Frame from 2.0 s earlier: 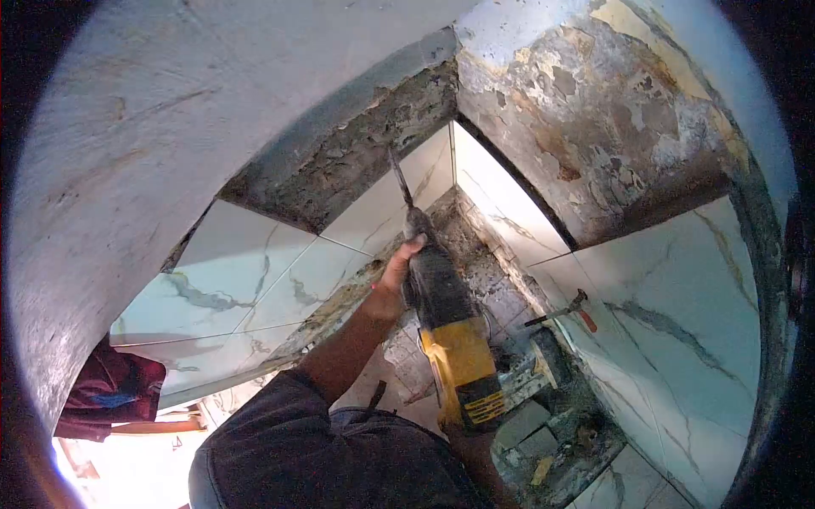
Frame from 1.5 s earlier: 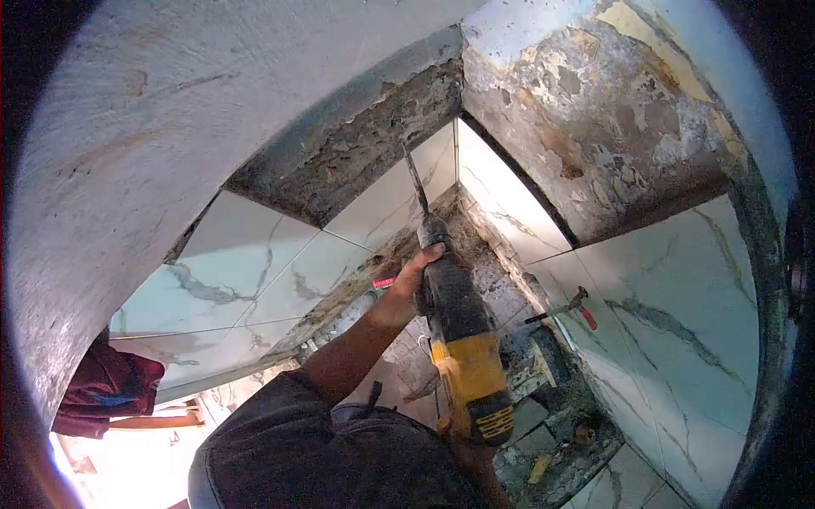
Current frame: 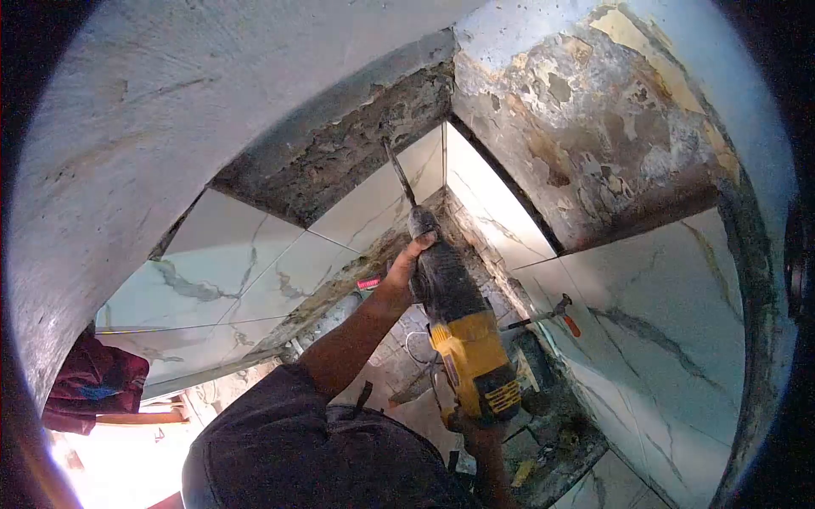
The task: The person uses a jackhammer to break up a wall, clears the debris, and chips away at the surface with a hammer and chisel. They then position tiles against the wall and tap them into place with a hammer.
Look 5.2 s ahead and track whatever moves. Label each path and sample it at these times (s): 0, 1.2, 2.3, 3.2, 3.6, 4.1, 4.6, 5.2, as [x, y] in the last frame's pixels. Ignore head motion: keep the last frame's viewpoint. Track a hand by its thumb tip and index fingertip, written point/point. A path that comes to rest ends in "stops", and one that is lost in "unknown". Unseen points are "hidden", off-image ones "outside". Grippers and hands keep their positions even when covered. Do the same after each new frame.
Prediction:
yellow and black jackhammer: [460, 314] [469, 307] [483, 388] [435, 350] [434, 336] [444, 348] [433, 323] [444, 346]
right hand: [452, 417]/[471, 395] [462, 412]/[486, 384] [489, 468]/[499, 447] [455, 423]/[454, 417] [453, 419]/[460, 404] [462, 433]/[475, 412] [457, 416]/[472, 382] [492, 432]/[493, 393]

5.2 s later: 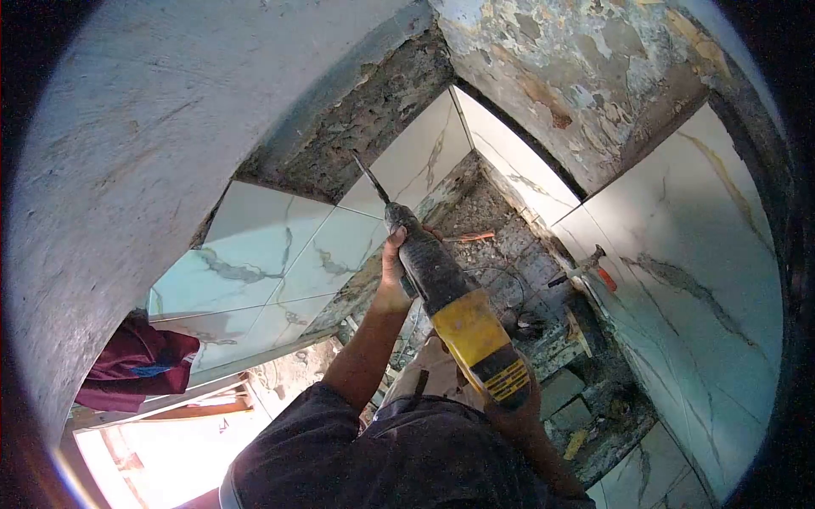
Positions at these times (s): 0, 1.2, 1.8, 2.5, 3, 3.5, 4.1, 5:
yellow and black jackhammer: [453, 296] [433, 280] [426, 275] [431, 276] [455, 292] [440, 265] [444, 272] [454, 299]
left hand: [399, 230]/[427, 228] [381, 213]/[418, 223] [377, 213]/[411, 221] [385, 210]/[412, 215] [398, 222]/[423, 227] [384, 201]/[413, 208] [385, 211]/[412, 216] [396, 221]/[421, 225]
right hand: [504, 388]/[508, 346] [462, 382]/[494, 332] [457, 388]/[479, 343] [462, 380]/[486, 336] [481, 388]/[505, 346] [470, 369]/[494, 329] [479, 372]/[495, 343] [475, 397]/[491, 366]

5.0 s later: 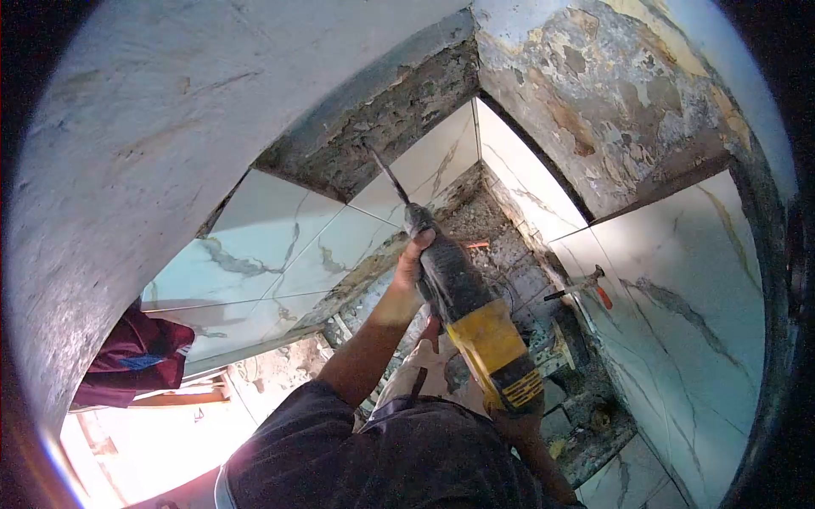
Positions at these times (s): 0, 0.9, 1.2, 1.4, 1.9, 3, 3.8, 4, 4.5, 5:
yellow and black jackhammer: [472, 309] [496, 290] [490, 276] [476, 264] [497, 291] [486, 264] [454, 279] [447, 302] [496, 279] [488, 261]
left hand: [426, 230]/[447, 235] [445, 215]/[464, 222] [441, 202]/[457, 209] [431, 199]/[447, 206] [449, 213]/[465, 223] [440, 193]/[456, 201] [423, 203]/[442, 214] [417, 226]/[438, 236] [452, 206]/[471, 215] [446, 193]/[461, 202]
right hand: [482, 403]/[499, 374] [523, 391]/[539, 365] [514, 380]/[536, 349] [504, 376]/[525, 344] [510, 404]/[535, 370] [511, 375]/[528, 348] [470, 381]/[492, 359] [454, 400]/[475, 374] [511, 392]/[530, 366] [504, 366]/[516, 345]

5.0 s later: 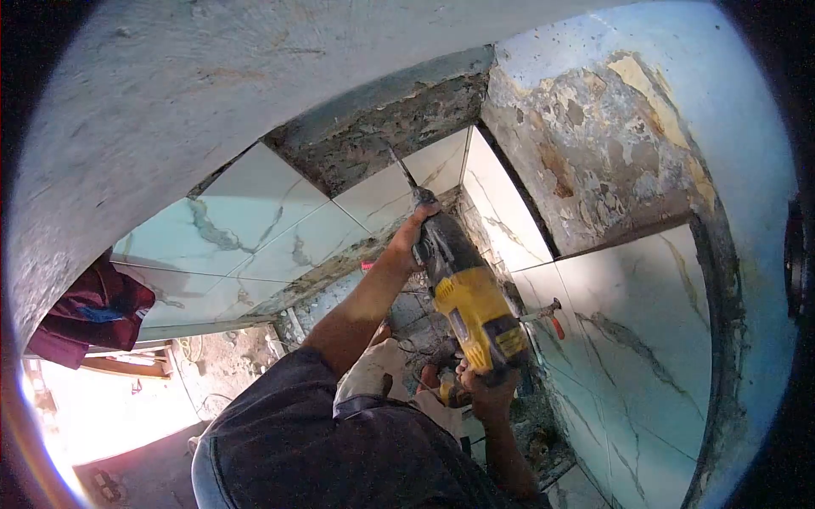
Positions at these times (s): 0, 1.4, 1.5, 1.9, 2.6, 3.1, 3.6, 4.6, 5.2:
yellow and black jackhammer: [462, 274] [411, 284] [409, 288] [451, 319] [416, 385] [354, 347] [362, 305] [376, 298] [376, 298]
left hand: [435, 206]/[446, 216] [387, 217]/[397, 223] [388, 220]/[399, 226] [419, 237]/[440, 248] [372, 339]/[393, 343] [316, 351]/[329, 349] [331, 314]/[340, 314] [316, 292]/[312, 287] [290, 233]/[274, 235]
right hand: [465, 371]/[477, 354] [410, 390]/[436, 368] [407, 396]/[430, 373] [444, 427]/[489, 396] [452, 440]/[475, 409] [392, 363]/[406, 353] [389, 314]/[401, 309] [384, 265]/[389, 259] [390, 175]/[398, 167]

